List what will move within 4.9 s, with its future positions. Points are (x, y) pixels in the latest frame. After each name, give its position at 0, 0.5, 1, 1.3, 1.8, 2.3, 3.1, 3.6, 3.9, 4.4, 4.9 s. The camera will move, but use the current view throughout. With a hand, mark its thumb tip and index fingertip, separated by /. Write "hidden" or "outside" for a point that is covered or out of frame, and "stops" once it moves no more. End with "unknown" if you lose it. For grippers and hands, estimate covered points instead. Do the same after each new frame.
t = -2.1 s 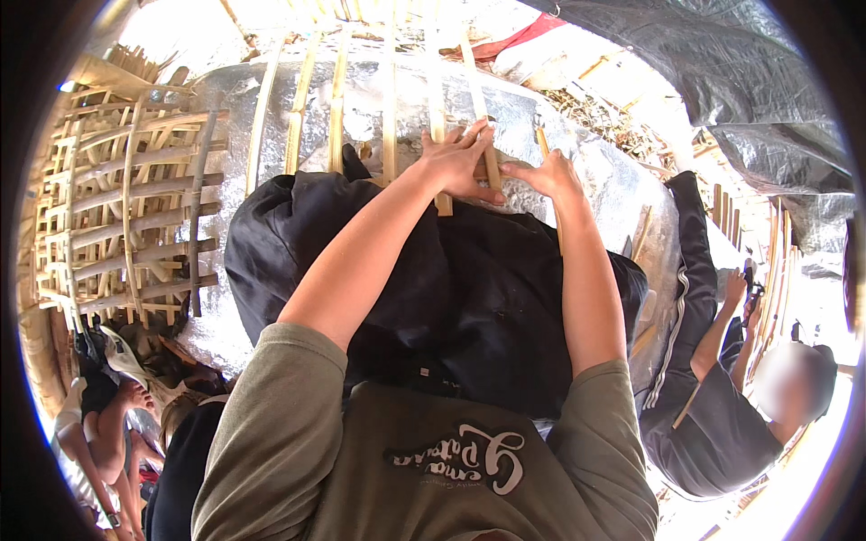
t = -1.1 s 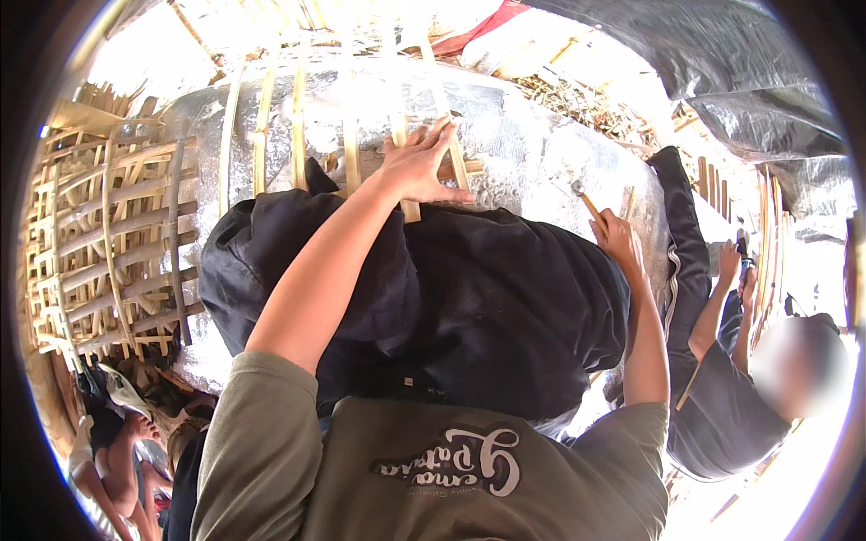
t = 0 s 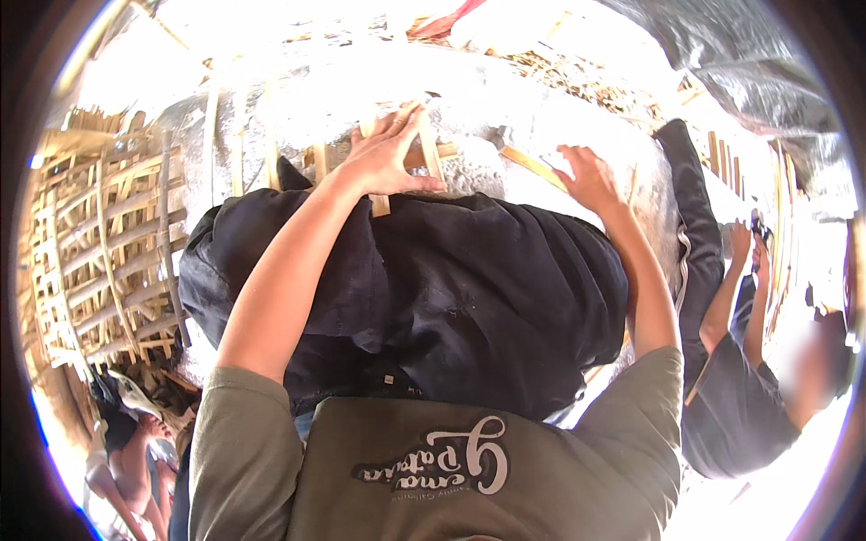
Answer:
small metal nail: hidden hidden hidden hidden hidden hidden hidden (646, 184) (551, 122) (442, 139) (446, 144)
right hand: (561, 170)/(568, 153) (652, 283)/(657, 282) (636, 266)/(639, 265) (639, 265)/(640, 265) (640, 265)/(641, 267) (644, 271)/(648, 264) (653, 264)/(652, 261) (648, 189)/(649, 182) (554, 133)/(549, 121) (445, 143)/(446, 138) (450, 147)/(453, 141)

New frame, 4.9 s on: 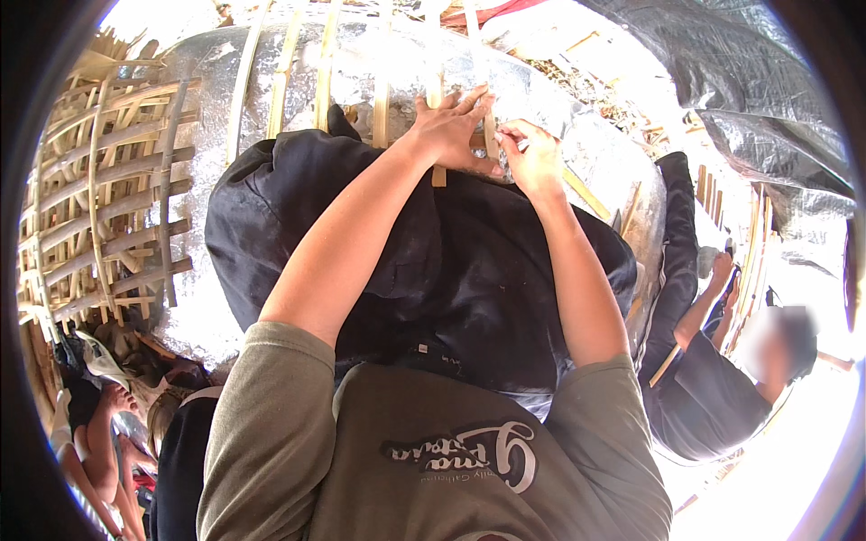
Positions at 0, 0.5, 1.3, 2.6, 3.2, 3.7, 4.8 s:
right hand: (500, 136)/(503, 132) (499, 133)/(501, 130) (501, 135)/(498, 131) (499, 142)/(503, 137) (501, 139)/(505, 135) (498, 142)/(502, 134) (480, 163)/(496, 142)

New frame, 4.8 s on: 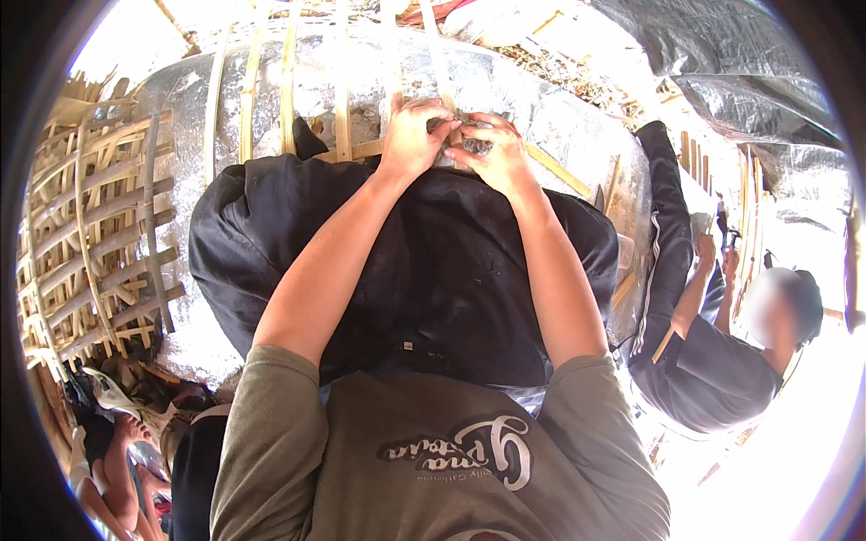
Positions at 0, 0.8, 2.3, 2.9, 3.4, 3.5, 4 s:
right hand: (448, 156)/(462, 133) (449, 155)/(462, 132) (446, 159)/(464, 116) (464, 128)/(476, 101) (461, 119)/(481, 100) unknown

